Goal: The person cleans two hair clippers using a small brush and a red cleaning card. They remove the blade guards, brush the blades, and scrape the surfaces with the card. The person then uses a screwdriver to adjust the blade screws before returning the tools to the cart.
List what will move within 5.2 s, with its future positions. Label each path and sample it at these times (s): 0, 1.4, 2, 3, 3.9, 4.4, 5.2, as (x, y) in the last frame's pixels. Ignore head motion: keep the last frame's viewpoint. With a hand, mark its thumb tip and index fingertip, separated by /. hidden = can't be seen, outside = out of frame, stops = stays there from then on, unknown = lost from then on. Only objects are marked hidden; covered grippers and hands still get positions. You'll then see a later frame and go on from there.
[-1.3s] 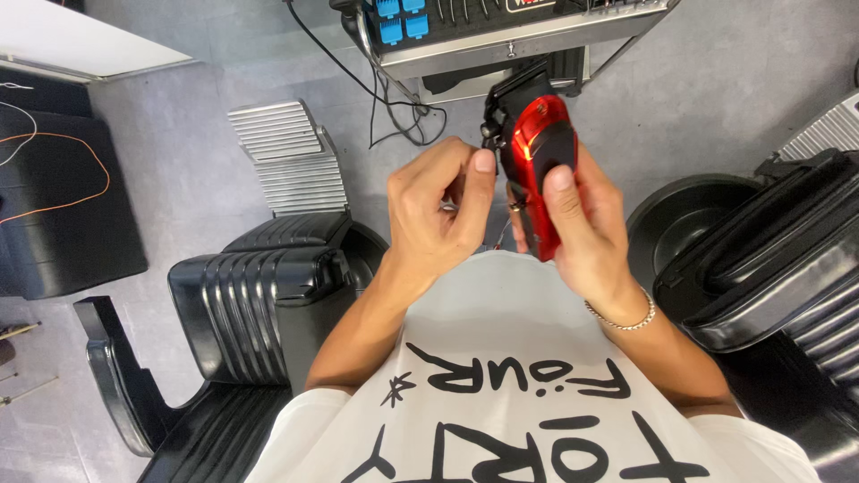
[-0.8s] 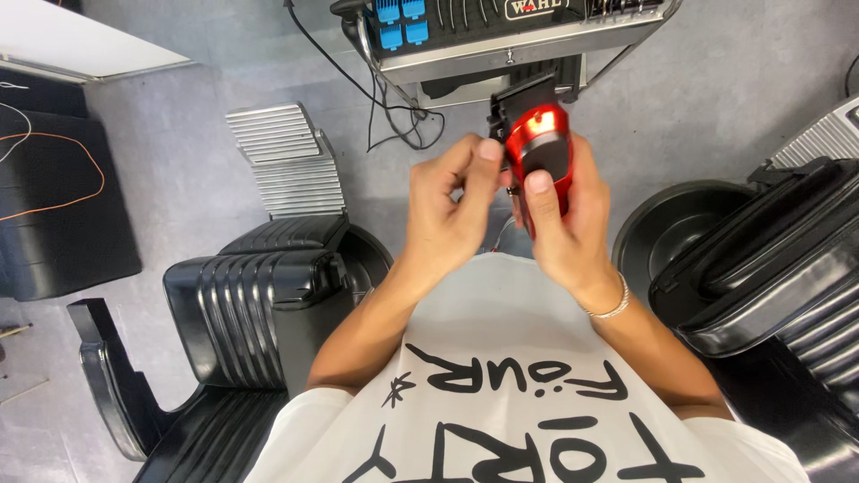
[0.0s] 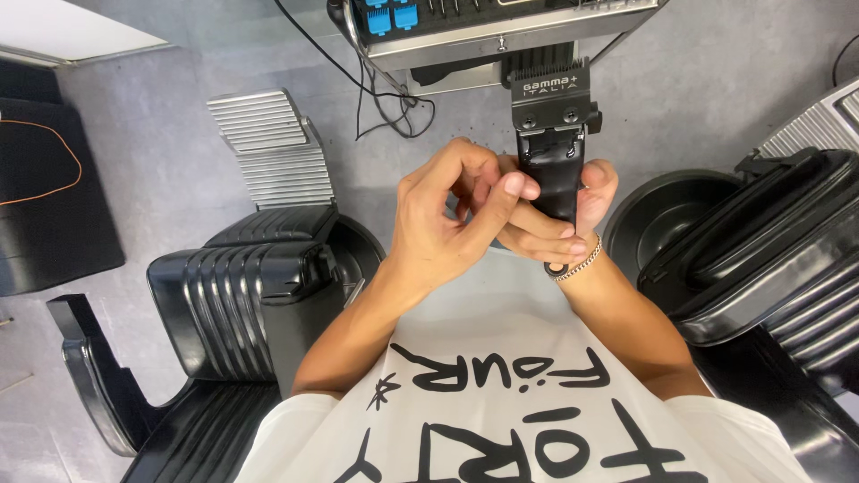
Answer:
red and black hair clipper: (550, 154) (395, 132) (411, 118) (428, 87) (386, 135) (375, 135) (410, 97)
small red-brown brush: hidden hidden (555, 78) (518, 98) (519, 95) (497, 71) (518, 36)
metal cart drawer: (501, 44) (499, 53) (496, 72) (485, 62) (485, 62) (487, 59) (505, 45)
left hand: (515, 173)/(490, 184) (419, 143)/(411, 129) (435, 121)/(419, 111) (450, 87)/(430, 82) (407, 141)/(395, 118) (398, 142)/(383, 120) (386, 103)/(399, 59)
right hand: (602, 168)/(543, 195) (486, 79)/(503, 63) (492, 115)/(498, 110) (528, 109)/(544, 107) (531, 113)/(535, 117) (505, 74)/(512, 68) (525, 42)/(517, 59)

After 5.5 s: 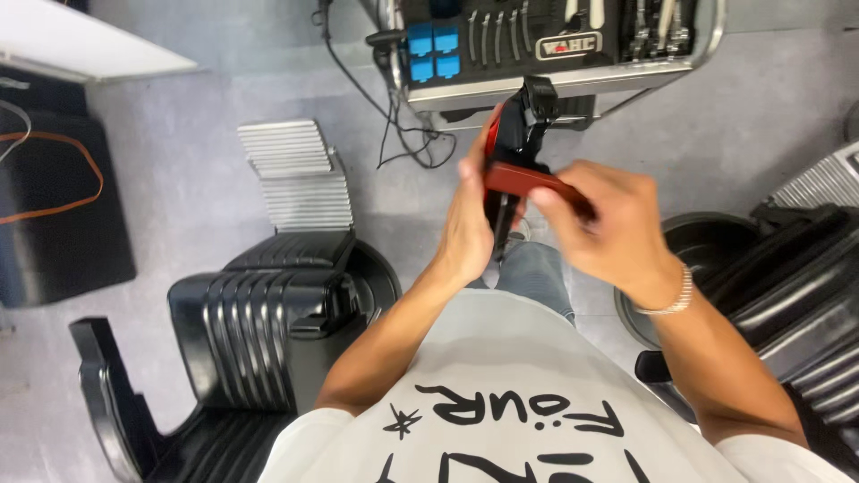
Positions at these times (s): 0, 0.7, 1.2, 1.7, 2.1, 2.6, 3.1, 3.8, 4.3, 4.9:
red and black hair clipper: (510, 154) (512, 190) (498, 180) (493, 162) (501, 164) (509, 169) (505, 180) (527, 175) (516, 176) (520, 182)
small red-brown brush: (540, 186) (568, 173) (579, 173) (555, 165) (581, 159) (621, 144) (621, 118) (608, 156) (616, 120) (584, 128)
left hand: (458, 164)/(496, 112) (443, 179)/(510, 139) (416, 176)/(495, 135) (407, 162)/(485, 112) (414, 158)/(511, 125) (484, 217)/(495, 122) (488, 217)/(504, 131) (551, 205)/(502, 139) (535, 204)/(504, 145) (543, 217)/(506, 140)
right hand: (550, 187)/(570, 195) (563, 185)/(566, 196) (568, 179)/(573, 195) (557, 168)/(572, 189) (572, 170)/(578, 188) (647, 179)/(627, 208) (640, 134)/(628, 171) (616, 190)/(597, 203) (661, 132)/(654, 157) (643, 145)/(639, 157)

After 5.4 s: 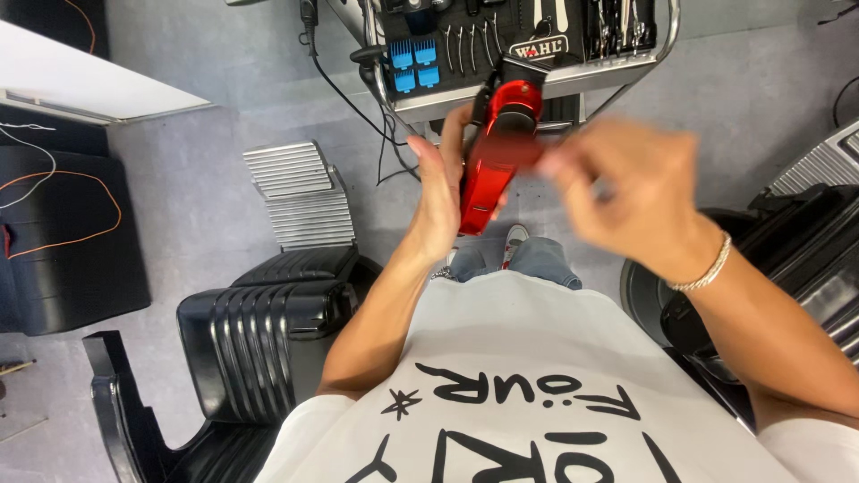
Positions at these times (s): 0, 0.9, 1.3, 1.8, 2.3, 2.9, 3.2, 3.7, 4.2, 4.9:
red and black hair clipper: (499, 150) (486, 139) (488, 134) (494, 131) (490, 133) (487, 135) (492, 131) (497, 140) (491, 121) (479, 119)
small red-brown brush: (523, 153) (566, 77) (525, 131) (542, 108) (515, 157) (555, 83) (521, 149) (549, 73) (559, 14) (537, 36)
left hand: (405, 141)/(485, 99) (390, 138)/(476, 93) (394, 143)/(475, 90) (400, 145)/(479, 92) (376, 142)/(485, 91) (381, 148)/(482, 83) (401, 170)/(481, 90) (526, 173)/(478, 94) (524, 156)/(462, 88) (464, 156)/(446, 71)
right hand: (551, 135)/(572, 139) (578, 114)/(587, 133) (562, 118)/(592, 137) (571, 101)/(584, 113) (556, 134)/(563, 150) (555, 118)/(571, 132) (543, 149)/(568, 147) (583, 84)/(618, 84) (566, 72)/(601, 70) (569, 59)/(592, 49)

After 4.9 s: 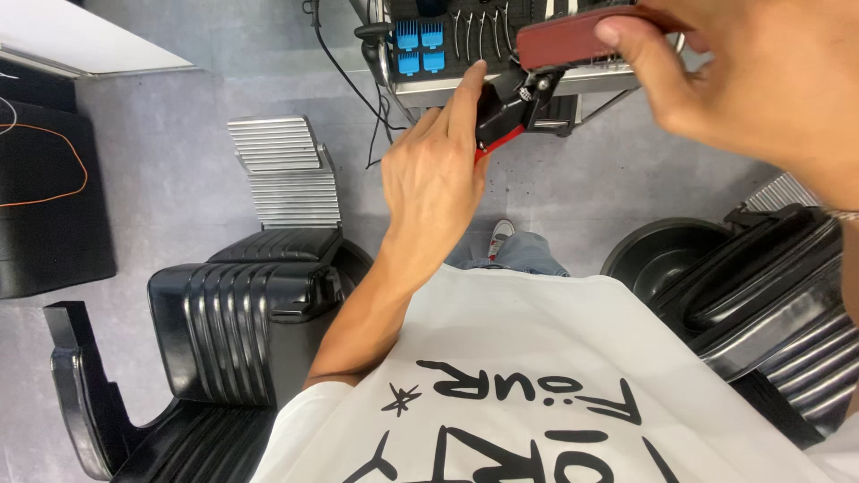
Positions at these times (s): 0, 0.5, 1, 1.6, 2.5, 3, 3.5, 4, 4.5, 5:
red and black hair clipper: (501, 118) (511, 138) (512, 138) (511, 136) (505, 122) (496, 102) (476, 103) (471, 114) (476, 116) (467, 141)
small red-brown brush: (580, 38) (560, 78) (603, 19) (596, 94) (577, 52) (534, 29) (621, 9) (529, 49) (550, 63) (597, 164)
left hand: (479, 155)/(475, 64) (515, 166)/(488, 83) (529, 157)/(496, 104) (535, 164)/(493, 105) (535, 149)/(490, 132) (510, 119)/(514, 122) (486, 111)/(503, 102) (459, 113)/(511, 98) (471, 117)/(512, 105) (453, 139)/(470, 99)
right hand: (612, 65)/(634, 56) (580, 86)/(589, 68) (677, 15)/(683, 5) (645, 96)/(665, 93) (625, 66)/(642, 73) (591, 39)/(607, 52) (634, 17)/(635, 45) (568, 85)/(560, 106) (559, 97)/(538, 122) (625, 152)/(634, 160)

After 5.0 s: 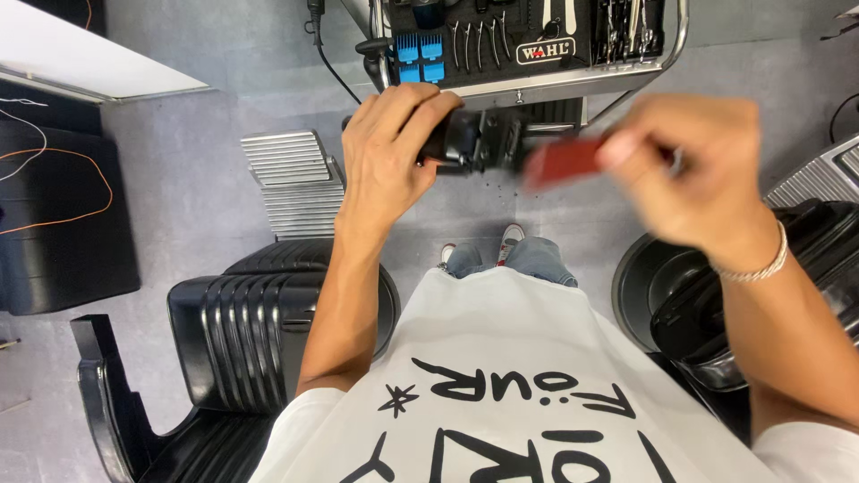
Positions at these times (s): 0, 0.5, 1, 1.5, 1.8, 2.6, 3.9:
red and black hair clipper: (454, 140) (464, 148) (477, 158) (470, 135) (483, 133) (519, 115) (503, 119)
small red-brown brush: (580, 158) (573, 94) (546, 85) (679, 18) (594, 57) (582, 62) (571, 65)
left hand: (441, 138)/(453, 98) (444, 140)/(469, 106) (451, 145)/(466, 73) (489, 171)/(460, 73) (485, 122)/(517, 117) (482, 104)/(485, 127) (465, 100)/(479, 141)
right hand: (605, 145)/(617, 154) (571, 104)/(602, 118) (556, 106)/(584, 107) (628, 30)/(640, 42) (543, 147)/(546, 102) (497, 144)/(533, 103) (488, 142)/(524, 100)

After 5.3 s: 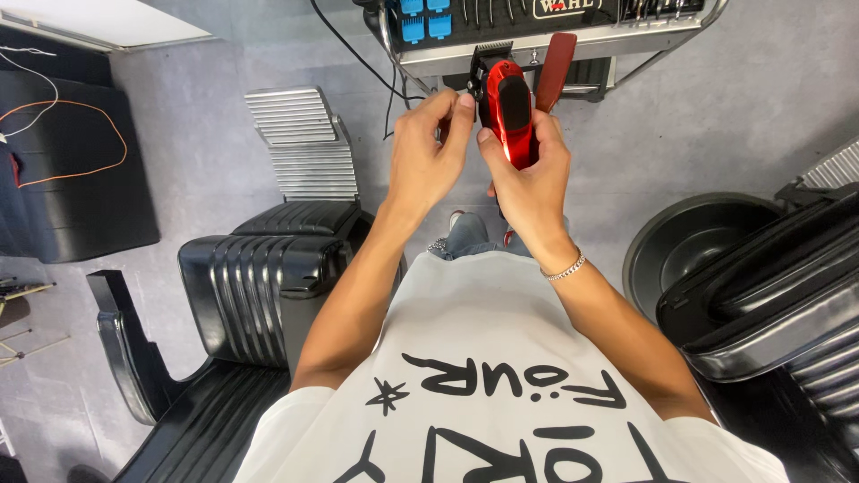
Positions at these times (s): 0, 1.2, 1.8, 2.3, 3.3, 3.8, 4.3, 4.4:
small red-brown brush: (552, 76) (541, 88) (538, 87) (542, 84) (567, 94) (628, 39) (570, 67) (595, 77)
left hand: (467, 96)/(457, 123) (461, 88)/(465, 133) (498, 138)/(488, 142) (495, 142)/(490, 140) (487, 114)/(511, 116) (508, 131)/(498, 130) (514, 153)/(492, 129) (516, 153)/(491, 126)
right hand: (482, 132)/(501, 120) (470, 148)/(491, 126) (475, 157)/(498, 131) (476, 147)/(506, 122) (575, 117)/(547, 126) (634, 76)/(611, 85) (621, 93)/(614, 94) (621, 85)/(619, 92)

